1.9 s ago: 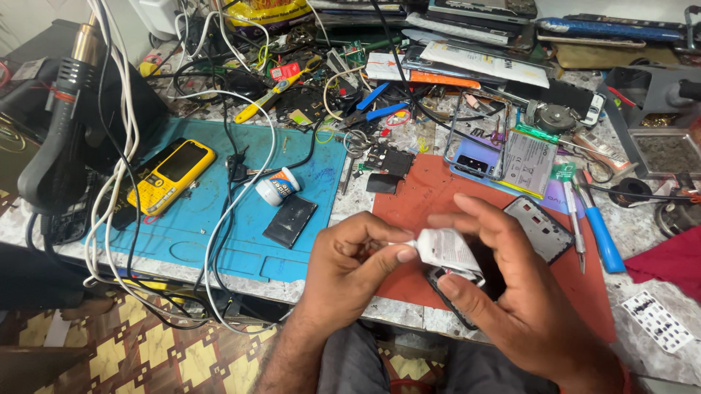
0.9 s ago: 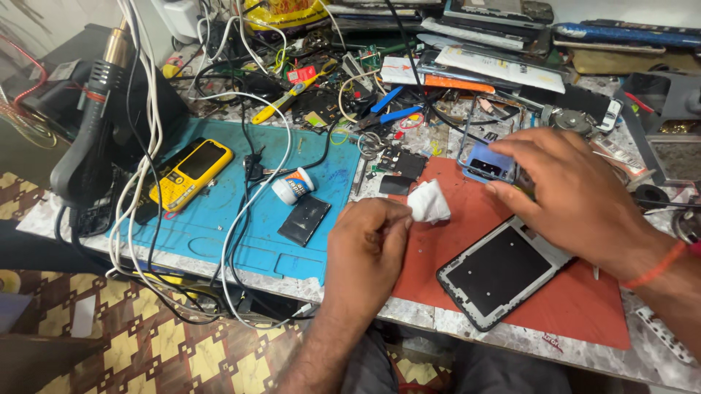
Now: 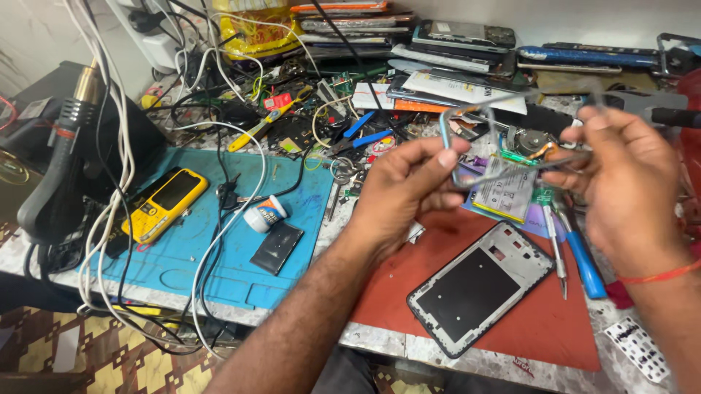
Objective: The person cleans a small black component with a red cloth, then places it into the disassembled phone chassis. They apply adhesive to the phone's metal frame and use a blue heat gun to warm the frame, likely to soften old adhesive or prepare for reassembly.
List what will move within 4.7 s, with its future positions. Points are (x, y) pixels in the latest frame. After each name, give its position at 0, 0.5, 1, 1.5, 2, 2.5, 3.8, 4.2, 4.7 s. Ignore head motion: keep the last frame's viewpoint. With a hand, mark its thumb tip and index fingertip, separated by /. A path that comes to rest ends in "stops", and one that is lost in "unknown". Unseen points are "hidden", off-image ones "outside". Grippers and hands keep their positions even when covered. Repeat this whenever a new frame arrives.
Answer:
light blue metal phone frame: (517, 137) (485, 166) (504, 199) (496, 227) (489, 229) (490, 249) (497, 270) (493, 240) (510, 244)
left hand: (446, 155)/(461, 146) (445, 174)/(455, 176) (451, 179)/(455, 162) (444, 174)/(449, 147) (446, 177)/(450, 146) (446, 184)/(459, 153) (471, 212)/(465, 225) (465, 216)/(471, 233) (469, 219)/(487, 234)
right hand: (598, 118)/(588, 116) (501, 189)/(513, 174) (550, 177)/(541, 170) (547, 183)/(532, 186) (542, 183)/(529, 193) (537, 191)/(528, 205) (500, 234)/(506, 236) (491, 220)/(481, 213) (495, 220)/(487, 212)

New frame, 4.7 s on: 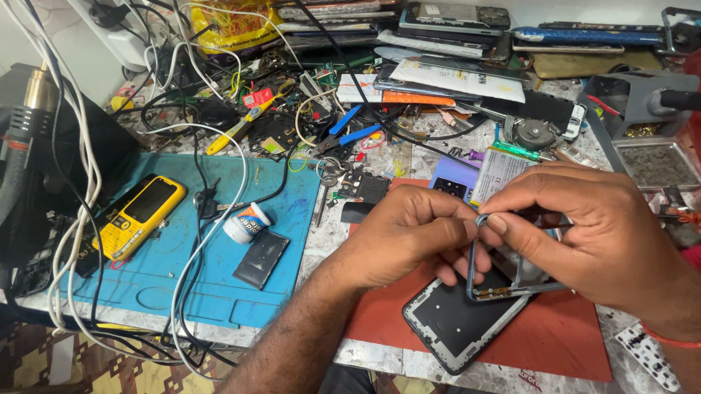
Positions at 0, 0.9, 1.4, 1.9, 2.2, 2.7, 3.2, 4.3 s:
light blue metal phone frame: (520, 260) (515, 255) (518, 247) (497, 232) (476, 192) (479, 190) (484, 210) (443, 340)
black and silver phone chassis: (468, 310) (468, 310) (468, 310) (468, 310) (468, 310) (468, 310) (468, 310) (458, 220)
left hand: (470, 224)/(490, 240) (474, 222)/(487, 235) (476, 221)/(499, 226) (489, 237)/(505, 238) (481, 231)/(492, 228) (482, 232)/(493, 226) (392, 155)/(419, 166) (494, 273)/(501, 276)
right hand: (498, 225)/(490, 216) (493, 224)/(489, 210) (508, 205)/(498, 187) (513, 202)/(511, 180) (515, 201)/(517, 177) (517, 204)/(511, 185) (565, 149)/(560, 135) (487, 236)/(481, 192)

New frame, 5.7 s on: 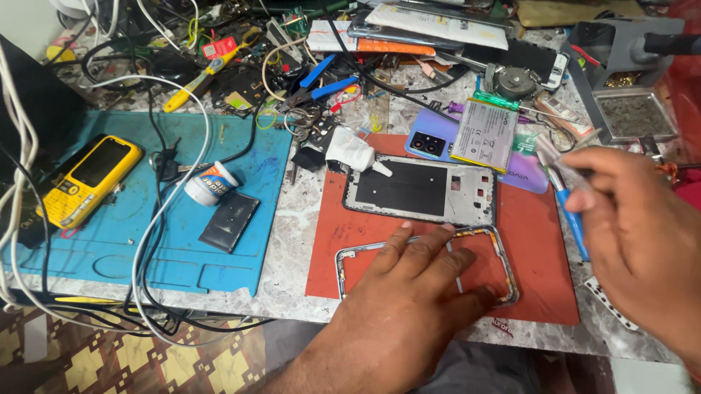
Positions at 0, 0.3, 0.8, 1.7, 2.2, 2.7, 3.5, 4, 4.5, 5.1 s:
silver craft knife: (575, 186) (616, 211) (621, 294) (613, 312) (619, 305) (617, 294) (633, 331) (627, 328) (626, 326) (636, 311)
right hand: (586, 197)/(576, 172) (626, 243)/(600, 194) (574, 292)/(561, 273) (576, 313)/(581, 298) (570, 311)/(572, 297) (555, 306)/(562, 297) (576, 315)/(571, 303) (568, 316)/(572, 313) (569, 316)/(570, 312) (557, 303)/(565, 305)

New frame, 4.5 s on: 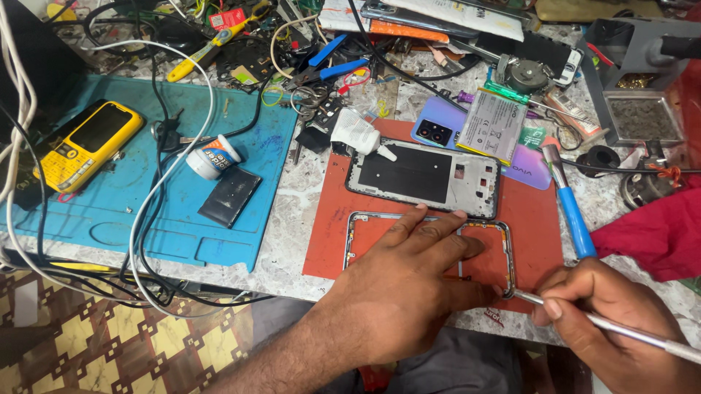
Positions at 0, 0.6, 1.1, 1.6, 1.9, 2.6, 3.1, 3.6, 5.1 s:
light blue metal phone frame: (429, 255) (429, 255) (431, 256) (430, 256) (431, 257) (442, 262) (450, 243) (461, 255) (544, 281)
silver craft knife: (608, 325) (619, 312) (623, 283) (662, 260) (579, 269) (615, 253) (618, 273) (584, 264) outside
left hand: (454, 309)/(493, 297) (454, 306)/(491, 297) (447, 306)/(490, 299) (451, 307)/(489, 295) (461, 307)/(495, 293) (476, 308)/(502, 287) (464, 287)/(496, 270) (453, 275)/(472, 279) (513, 296)/(521, 267)
right hand: (554, 312)/(556, 309) (544, 299)/(552, 301) (554, 270)/(551, 275) (629, 279)/(611, 265) (569, 282)/(570, 252) (600, 275)/(591, 248) (586, 280)/(582, 255) (541, 279)/(527, 252) (581, 288)/(599, 253)

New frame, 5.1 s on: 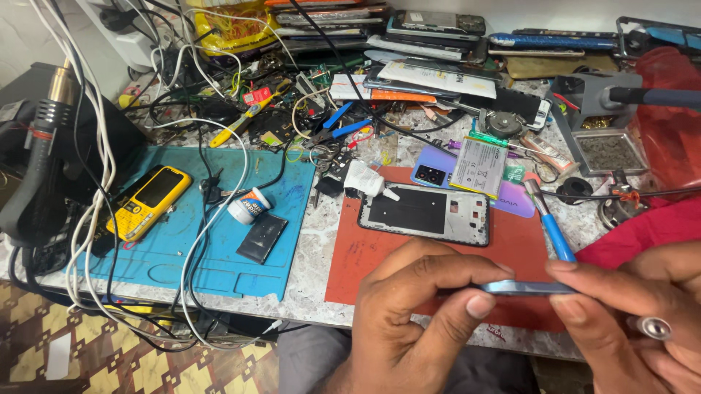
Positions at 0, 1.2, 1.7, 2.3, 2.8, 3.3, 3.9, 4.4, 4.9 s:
light blue metal phone frame: (520, 289) (528, 308) (505, 322) (472, 310) (357, 261) (358, 262) (442, 241) (445, 237) (439, 228)
silver craft knife: (648, 326) (634, 309) (579, 259) (514, 217) (507, 187) (535, 200) stops
left hand: (488, 297)/(494, 275) (470, 287)/(487, 262) (442, 260)/(471, 247) (408, 245)/(489, 246) (292, 242)/(343, 199) (291, 244)/(335, 201) (332, 260)/(326, 217) (420, 285)/(413, 246) (497, 322)/(492, 308)
right hand: (560, 297)/(569, 265) (560, 294)/(554, 276) (529, 252)/(519, 244) (494, 218)/(484, 208) (517, 205)/(520, 176) (444, 276)/(459, 218) (457, 287)/(480, 214) (453, 280)/(479, 211) (491, 284)/(483, 217)

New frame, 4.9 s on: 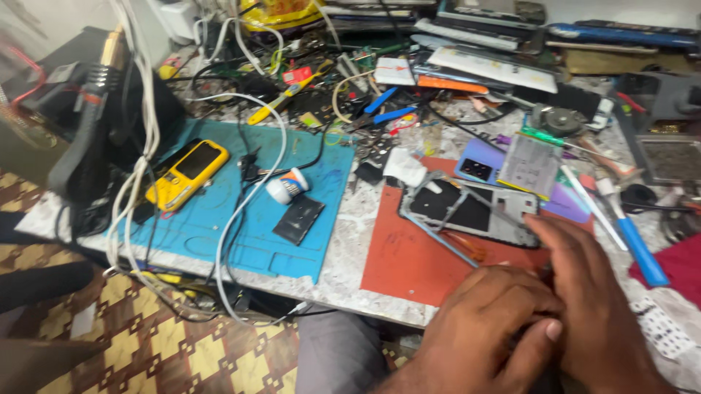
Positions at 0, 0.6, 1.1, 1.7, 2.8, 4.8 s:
thin black cable: hidden hidden hidden (280, 337) (406, 272) (411, 303)
left hand: (552, 331)/(547, 315) (529, 368)/(532, 352) (396, 346)/(387, 336) (393, 374)/(393, 364) (159, 227)/(202, 236) (359, 270)/(343, 265)
right hand: (537, 290)/(536, 220) (506, 285)/(533, 217) (499, 282)/(533, 218) (465, 356)/(469, 334) (641, 362)/(628, 352) (498, 284)/(498, 268)

